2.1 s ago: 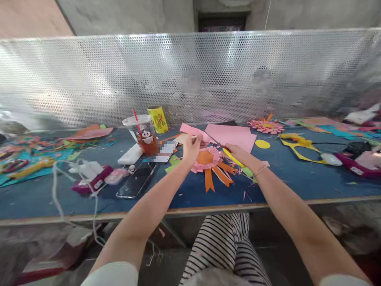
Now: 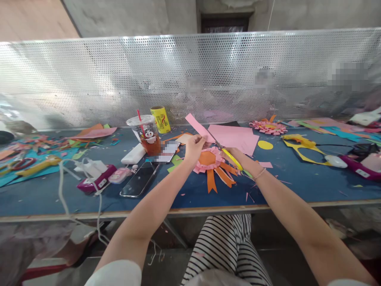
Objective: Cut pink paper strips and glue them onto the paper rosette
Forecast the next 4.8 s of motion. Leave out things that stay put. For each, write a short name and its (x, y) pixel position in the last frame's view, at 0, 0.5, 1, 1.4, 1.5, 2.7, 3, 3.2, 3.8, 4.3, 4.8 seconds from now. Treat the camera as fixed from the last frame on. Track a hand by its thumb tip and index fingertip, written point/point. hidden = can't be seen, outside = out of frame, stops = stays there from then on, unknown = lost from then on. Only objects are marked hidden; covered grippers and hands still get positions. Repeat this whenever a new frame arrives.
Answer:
pink paper strip: (199, 128) (204, 130) (206, 131) (209, 134) (207, 133) (211, 138) (213, 141) (213, 140) (220, 149) (225, 157) (226, 158)
scissors with yellow and red handles: (224, 150) (226, 149) (238, 148) (243, 147) (243, 148) (250, 141) stops
yellow hot glue gun: (300, 141) (300, 141) (300, 141) (300, 141) (300, 141) (300, 141) (300, 141) (296, 134) (280, 117) (255, 130) (251, 134)
left hand: (209, 136)/(206, 141) (212, 138)/(209, 144) (214, 139)/(210, 145) (215, 141)/(212, 147) (213, 140)/(210, 144) (215, 145)/(212, 147) (215, 147)/(209, 143) (215, 148)/(208, 143) (219, 155)/(220, 148) (223, 162)/(226, 155) (225, 165)/(228, 157)

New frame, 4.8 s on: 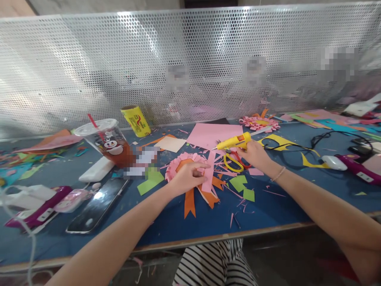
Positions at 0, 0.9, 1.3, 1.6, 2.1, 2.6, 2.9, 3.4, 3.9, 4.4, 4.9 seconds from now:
pink paper strip: (209, 171) (208, 171) (208, 169) (207, 167) (210, 165) (214, 163) (215, 163) (215, 161) (216, 163) (216, 165) (217, 166)
yellow hot glue gun: (236, 142) (235, 143) (235, 142) (242, 141) (251, 147) stops
left hand: (207, 180)/(212, 169) (206, 179)/(211, 167) (205, 177)/(209, 166) (205, 176)/(209, 158) (209, 177)/(210, 154) (213, 176)/(215, 161) (212, 173)/(212, 162) (212, 172)/(212, 164) (213, 172)/(213, 167) (214, 174)/(214, 172) (215, 175)/(215, 175)
right hand: (236, 148)/(240, 150) (238, 149)/(240, 148) (234, 150)/(239, 142) (240, 147)/(249, 139) (222, 178)/(218, 174) (219, 170)/(221, 169) (219, 167)/(221, 165) (217, 163)/(222, 164) (218, 163)/(224, 157) (218, 163)/(219, 164) (219, 163)/(220, 162)

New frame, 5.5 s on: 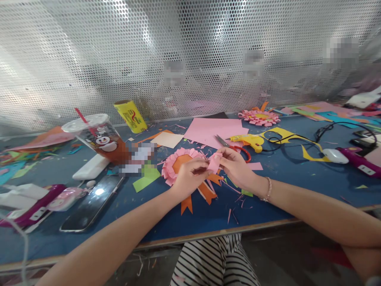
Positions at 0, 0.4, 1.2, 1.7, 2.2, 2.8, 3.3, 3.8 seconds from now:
pink paper strip: (214, 163) (214, 162) (214, 164) (212, 162) (203, 153) (204, 155) (207, 158) (206, 158)
yellow hot glue gun: (249, 141) (249, 141) (249, 141) (249, 141) (247, 140) (242, 130) (235, 133) (235, 133)
left hand: (212, 171)/(210, 172) (211, 170)/(210, 172) (212, 171)/(209, 173) (210, 170)/(207, 172) (204, 162)/(201, 162) (204, 161)/(200, 162) (207, 164)/(204, 166) (206, 164)/(203, 165)
right hand: (216, 158)/(217, 157) (216, 157)/(217, 156) (216, 158)/(217, 158) (215, 158)/(217, 157) (249, 146)/(258, 144) (251, 138)/(252, 131) (236, 141)/(242, 132) (237, 141)/(242, 133)

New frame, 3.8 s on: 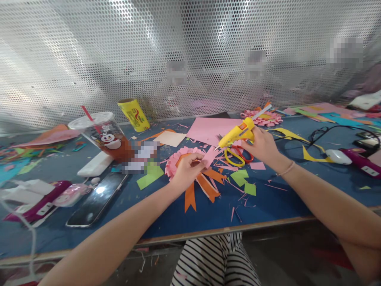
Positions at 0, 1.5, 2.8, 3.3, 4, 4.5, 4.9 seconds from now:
pink paper strip: (210, 156) (205, 150) (210, 139) (219, 138) (219, 140) (228, 129) (223, 130)
yellow hot glue gun: (238, 133) (255, 122) (288, 139) stops
pink and orange paper rosette: (185, 164) (185, 164) (188, 167) (194, 166) (199, 173) (202, 165) (201, 168)
left hand: (210, 162)/(207, 163) (207, 158)/(205, 157) (193, 154)/(199, 151) (187, 159)/(181, 149) (190, 168)/(191, 150) (189, 159)/(195, 145) (196, 162)/(191, 138)
right hand: (240, 140)/(245, 132) (253, 133)/(265, 122) (212, 142)/(216, 138) (220, 142)/(225, 136) (220, 143)/(223, 137) (227, 131)/(231, 132) (225, 133)/(222, 134)

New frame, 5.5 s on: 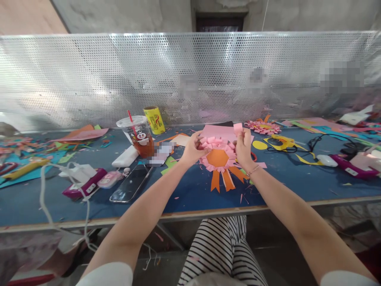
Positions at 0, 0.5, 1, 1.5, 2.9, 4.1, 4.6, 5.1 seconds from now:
pink paper strip: (238, 130) (241, 127) (225, 140) (234, 135) (231, 150) hidden hidden hidden
pink and orange paper rosette: (217, 157) (213, 140) (209, 142) (217, 148) (212, 156) stops
left hand: (210, 151)/(204, 132) (204, 149)/(208, 148) (205, 152)/(209, 155) (206, 150)/(209, 151) (201, 148)/(196, 140) (205, 152)/(203, 142) stops
right hand: (240, 133)/(238, 131) (244, 131)/(243, 127) (227, 145)/(219, 141) (232, 139)/(231, 133) (229, 143)/(225, 137) (227, 151)/(226, 150) (229, 144)/(228, 146) (229, 149)/(234, 149)

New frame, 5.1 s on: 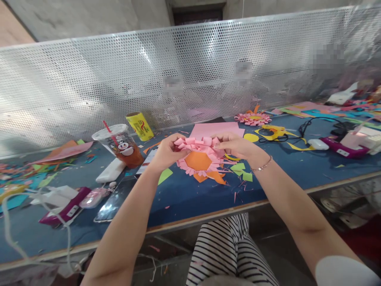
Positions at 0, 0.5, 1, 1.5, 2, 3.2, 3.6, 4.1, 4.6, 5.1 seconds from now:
pink and orange paper rosette: (198, 160) (200, 158) (198, 141) (195, 134) (194, 135) (197, 131) (200, 132) (205, 139) (206, 141) (205, 144)
left hand: (191, 153)/(187, 144) (191, 155)/(189, 148) (189, 151)/(190, 153) (188, 155)/(190, 158) (188, 155)/(193, 159) (183, 140)/(175, 141) (190, 144)/(184, 142) (194, 151)/(193, 139) (186, 143)/(184, 141) (184, 142)/(182, 148)
right hand: (214, 150)/(220, 148) (214, 144)/(207, 143) (214, 156)/(207, 146) (214, 149)/(210, 151) (214, 150)/(202, 147) (225, 129)/(225, 121) (218, 138)/(220, 132) (216, 138)/(222, 136) (216, 139)/(221, 136) (215, 142)/(221, 138)

